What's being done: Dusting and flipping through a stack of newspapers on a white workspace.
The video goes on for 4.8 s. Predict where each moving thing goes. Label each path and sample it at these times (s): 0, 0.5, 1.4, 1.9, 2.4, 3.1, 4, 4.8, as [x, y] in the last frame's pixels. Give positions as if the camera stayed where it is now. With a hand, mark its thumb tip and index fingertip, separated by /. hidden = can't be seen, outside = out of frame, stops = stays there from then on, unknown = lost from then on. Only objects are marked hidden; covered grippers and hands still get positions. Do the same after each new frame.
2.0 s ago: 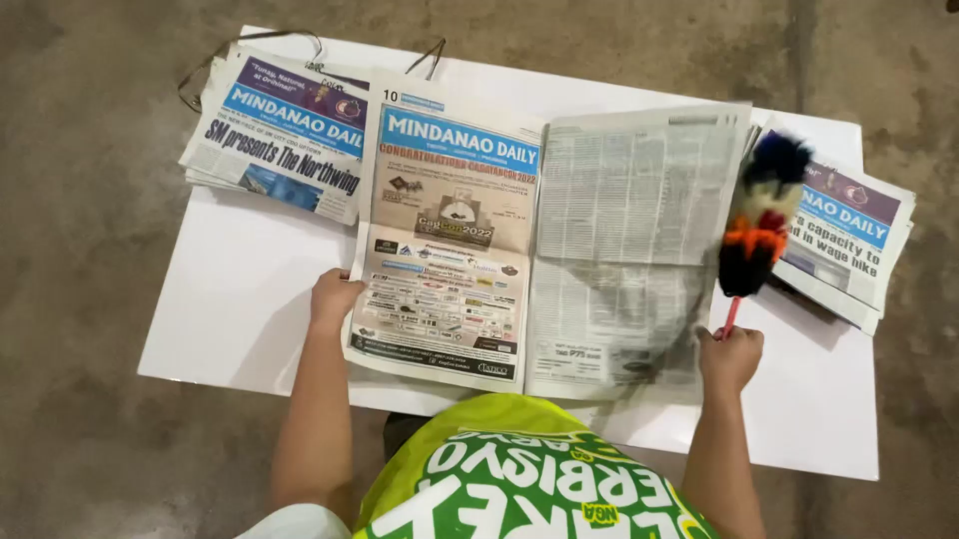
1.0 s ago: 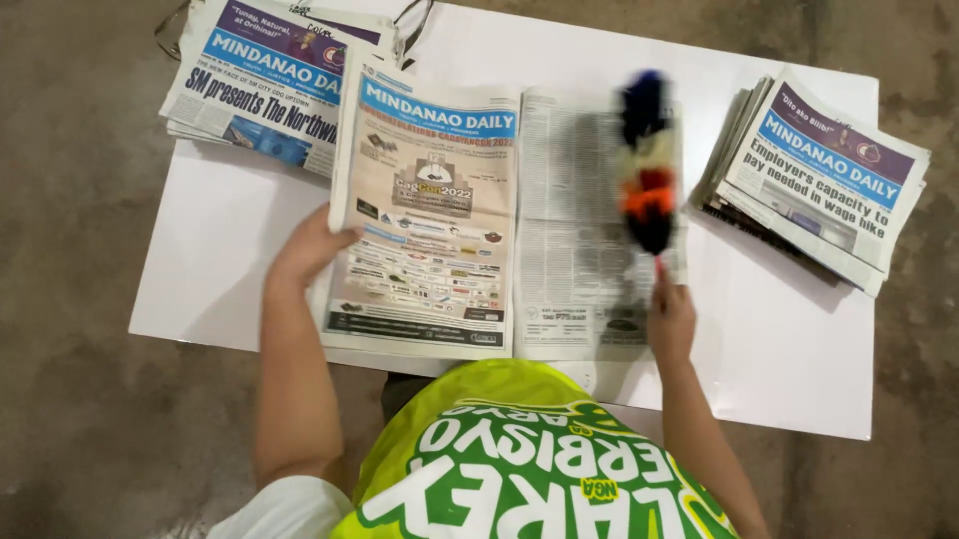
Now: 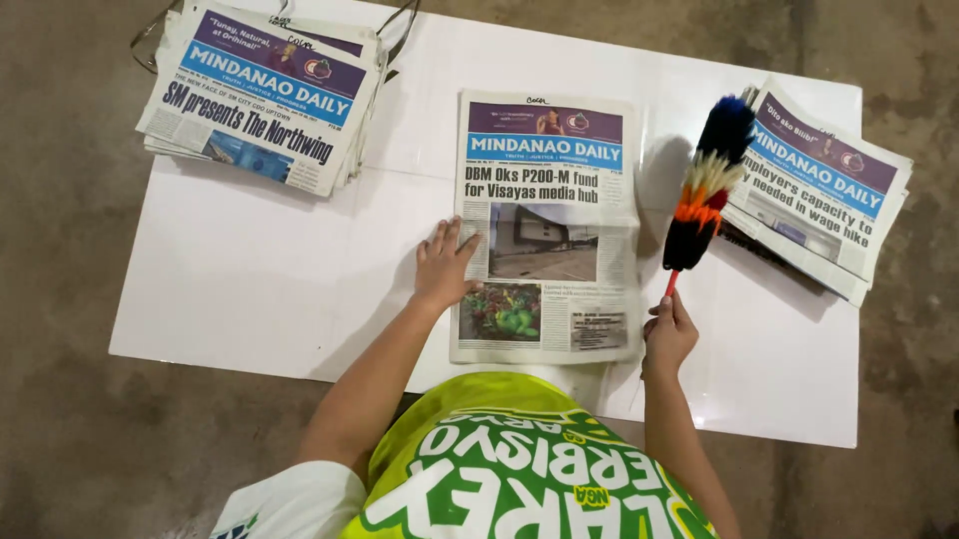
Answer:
multicolored yarn duster with red handle: [701, 205] [606, 179] [671, 190] [738, 182] [612, 227] [671, 138] [869, 128] [917, 150]
newspaper with 'DBM Oks P200-M fund' headline: [545, 228] [539, 224] [554, 217] [583, 128] [503, 234] [567, 216] [760, 140] [770, 134]
left hand: [481, 286]/[478, 237] [480, 275]/[469, 214] [491, 243]/[489, 223] [505, 226]/[511, 221] [456, 318]/[455, 304] [490, 244]/[475, 234] [688, 202]/[699, 187] [696, 184]/[722, 186]
right hand: [670, 297]/[677, 288] [628, 277]/[627, 259] [659, 301]/[663, 290] [671, 292]/[683, 272] [624, 320]/[627, 319] [610, 268]/[639, 261] [776, 231]/[813, 231] [806, 241]/[824, 236]

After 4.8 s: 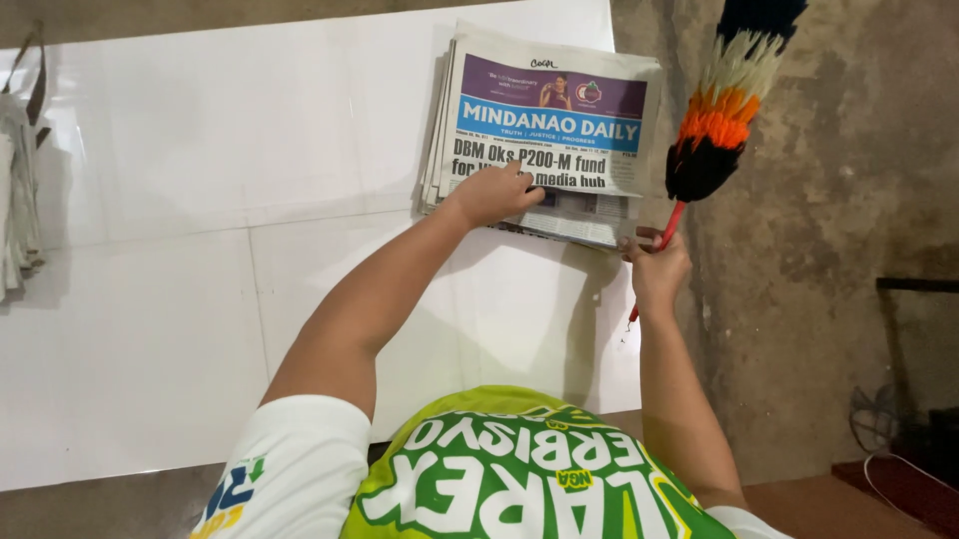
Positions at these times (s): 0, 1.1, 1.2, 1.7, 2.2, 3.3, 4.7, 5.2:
multicolored yarn duster with red handle: [718, 120] [603, 114] [590, 123] [569, 133] [578, 134] [359, 234] [376, 243] [361, 263]
newspaper with 'DBM Oks P200-M fund' headline: [550, 132] [534, 151] [533, 153] [534, 153] [545, 153] [629, 176] stops
newspaper with 'SM presents The Northwing' headline: outside outside outside outside outside outside [267, 288] [287, 284]
left hand: [510, 188]/[536, 187] [451, 232]/[436, 169] [452, 245]/[446, 161] [445, 227]/[431, 148] [456, 227]/[437, 159] [103, 274]/[85, 239] [221, 350]/[196, 326] [256, 352]/[238, 333]
right hand: [625, 242]/[642, 233] [594, 261]/[633, 205] [582, 269]/[615, 214] [581, 262]/[607, 235] [596, 259]/[619, 225] [396, 329]/[395, 341] [436, 344]/[422, 310] [425, 362]/[410, 331]

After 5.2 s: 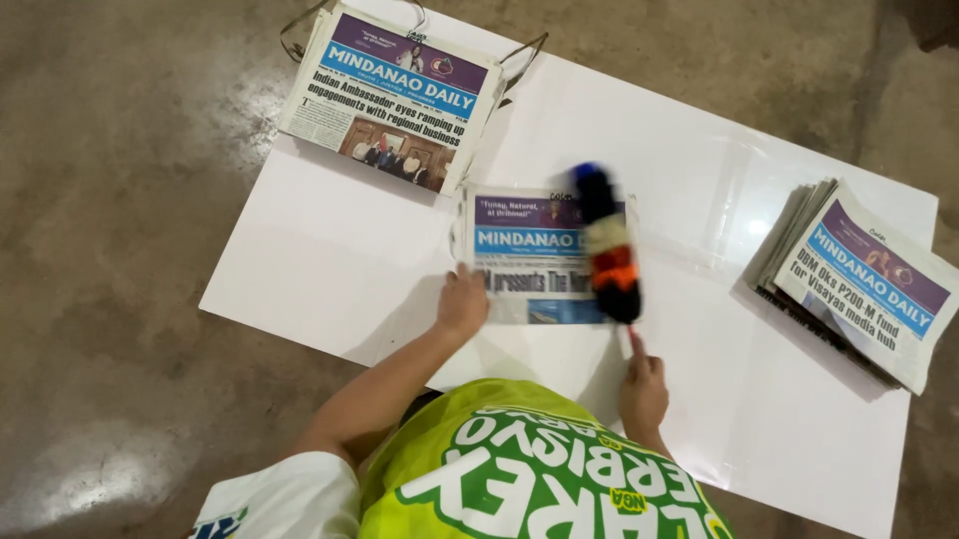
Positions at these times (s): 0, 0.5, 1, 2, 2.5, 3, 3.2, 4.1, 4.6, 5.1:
multicolored yarn duster with red handle: [611, 265] [552, 285] [655, 211] [558, 256] [711, 281] [599, 254] [657, 252] [687, 257] [750, 279] [595, 274]
newspaper with 'SM presents The Northwing' headline: [545, 258] [580, 284] [600, 302] [572, 269] [569, 269] [572, 265] [570, 266] [608, 175] [576, 220] [570, 236]
left hand: [485, 302]/[477, 282] [508, 304]/[489, 266] [572, 317]/[570, 301] [482, 295]/[468, 284] [474, 280]/[465, 273] [471, 273]/[438, 232] [470, 273]/[437, 228] [516, 185]/[522, 165] [529, 309]/[537, 306] [520, 339]/[523, 333]
right hand: [634, 368]/[633, 335] [613, 369]/[605, 340] [616, 301]/[615, 307] [585, 350]/[586, 326] [691, 374]/[702, 343] [625, 350]/[621, 316] [659, 347]/[661, 314] [664, 349]/[680, 319] [692, 353]/[710, 336] [643, 358]/[635, 333]

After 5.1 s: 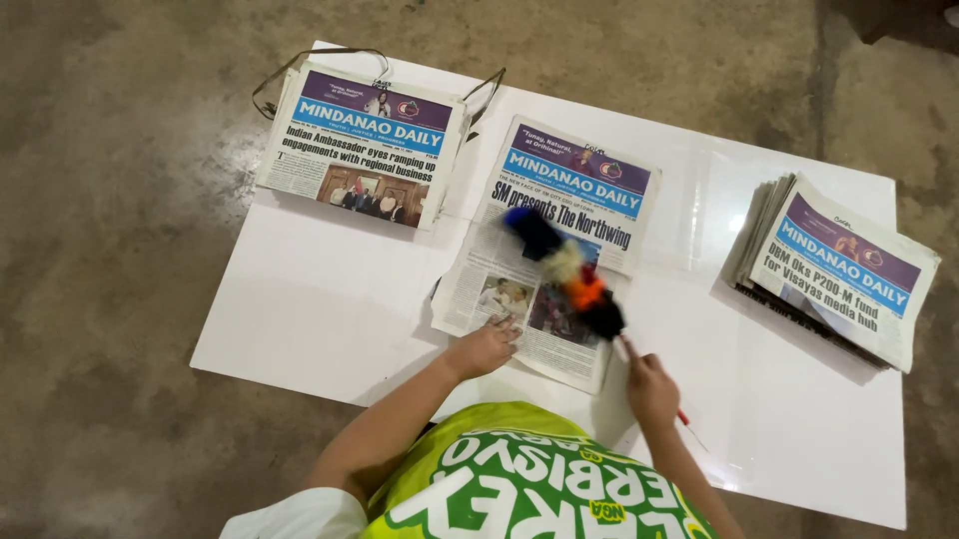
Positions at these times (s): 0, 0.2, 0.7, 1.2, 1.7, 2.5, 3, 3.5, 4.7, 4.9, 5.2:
multicolored yarn duster with red handle: [578, 286] [664, 256] [645, 232] [656, 268] [726, 271] [523, 267] [590, 221] [587, 253] [740, 239] [726, 223] [545, 221]
newspaper with 'SM presents The Northwing' headline: [548, 252] [540, 253] [543, 254] [543, 258] [490, 242] [487, 262] [530, 248] [536, 251] [535, 257] [532, 259] [506, 259]
left hand: [512, 357]/[514, 350] [509, 360]/[507, 354] [510, 358]/[503, 350] [482, 283]/[474, 302] [374, 264]/[372, 271] [250, 248]/[270, 238] [394, 288]/[380, 282] [388, 280]/[379, 291] [393, 290]/[381, 296] [390, 291]/[351, 252] [494, 258]/[457, 215]
right hand: [634, 364]/[624, 339] [664, 346]/[668, 317] [639, 314]/[662, 303] [587, 345]/[615, 353] [650, 339]/[678, 346] [569, 342]/[578, 343] [591, 319]/[592, 292] [625, 348]/[619, 315] [662, 333]/[676, 338] [611, 317]/[636, 325] [511, 354]/[544, 346]

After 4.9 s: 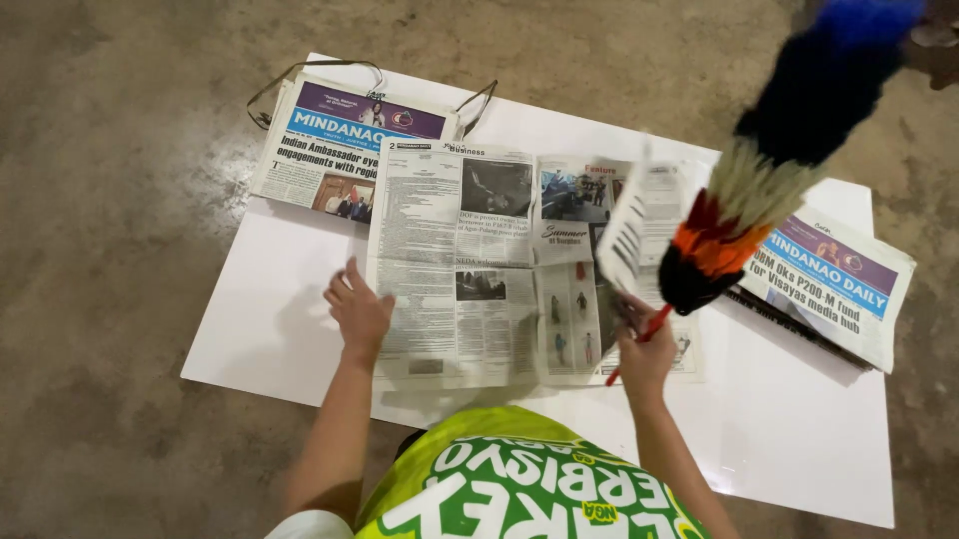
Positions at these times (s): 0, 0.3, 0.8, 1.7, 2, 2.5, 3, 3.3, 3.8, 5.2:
multicolored yarn duster with red handle: [725, 232] [550, 229] [640, 240] [651, 221] [494, 235] [533, 277] [695, 258] [719, 261] [766, 209] [751, 181]
newspaper with 'SM presents The Northwing' headline: [535, 266] [510, 267] [517, 253] [542, 256] [544, 258] [547, 262] [543, 259] [544, 260] [541, 260] [538, 267]
left hand: [391, 298]/[352, 259] [499, 265]/[460, 223] [375, 238]/[353, 238] [385, 268]/[370, 258] [389, 272]/[386, 266] [385, 270]/[384, 272] [383, 267]/[380, 272] [384, 267]/[382, 272] [399, 264]/[377, 235] [593, 309]/[590, 302]
right hand: [613, 323]/[638, 332] [515, 361]/[549, 353] [620, 324]/[617, 319] [635, 317]/[642, 289] [562, 319]/[558, 314] [588, 373]/[580, 356] [680, 351]/[690, 361] [679, 355]/[697, 364] [695, 329]/[715, 340] [642, 304]/[658, 297]

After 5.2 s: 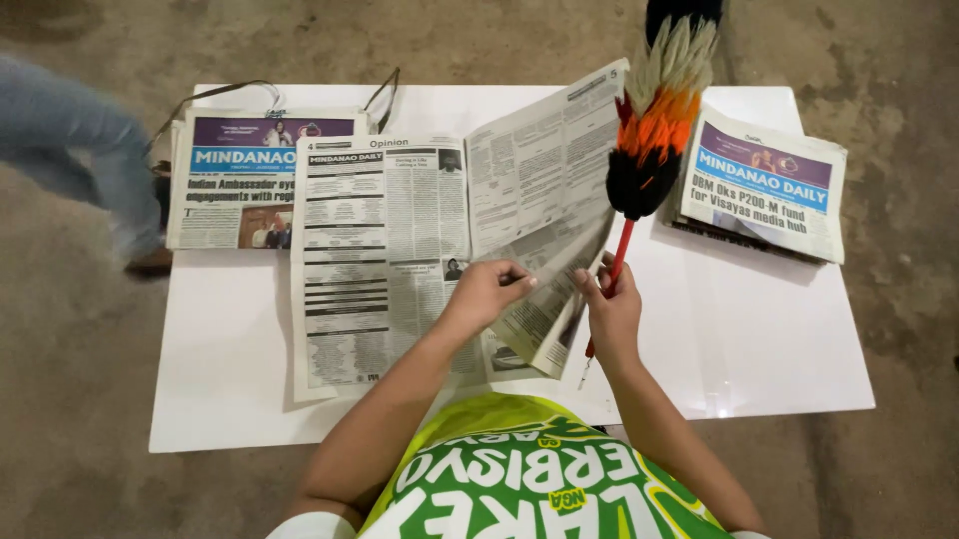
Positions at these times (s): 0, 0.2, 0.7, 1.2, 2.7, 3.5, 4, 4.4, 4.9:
multicolored yarn duster with red handle: [656, 127] [661, 117] [705, 119] [763, 165] [467, 220] [668, 202] [633, 126] [284, 279] [451, 233]
newspaper with 'SM presents The Northwing' headline: [472, 258] [470, 257] [469, 256] [506, 256] [506, 250] [494, 259] [503, 257] [499, 258] [496, 253]
left hand: [532, 289]/[531, 282] [535, 295]/[534, 287] [523, 286]/[507, 281] [348, 311]/[339, 316] [367, 315]/[365, 301] [344, 311]/[346, 296] [361, 311]/[361, 295] [346, 306]/[355, 300] [350, 298]/[343, 296]
right hand: [579, 272]/[596, 262] [573, 272]/[600, 260] [599, 272]/[627, 276] [668, 283]/[686, 283] [550, 302]/[537, 275] [657, 305]/[667, 300] [573, 281]/[585, 278] [413, 377]/[413, 365] [526, 328]/[518, 308]

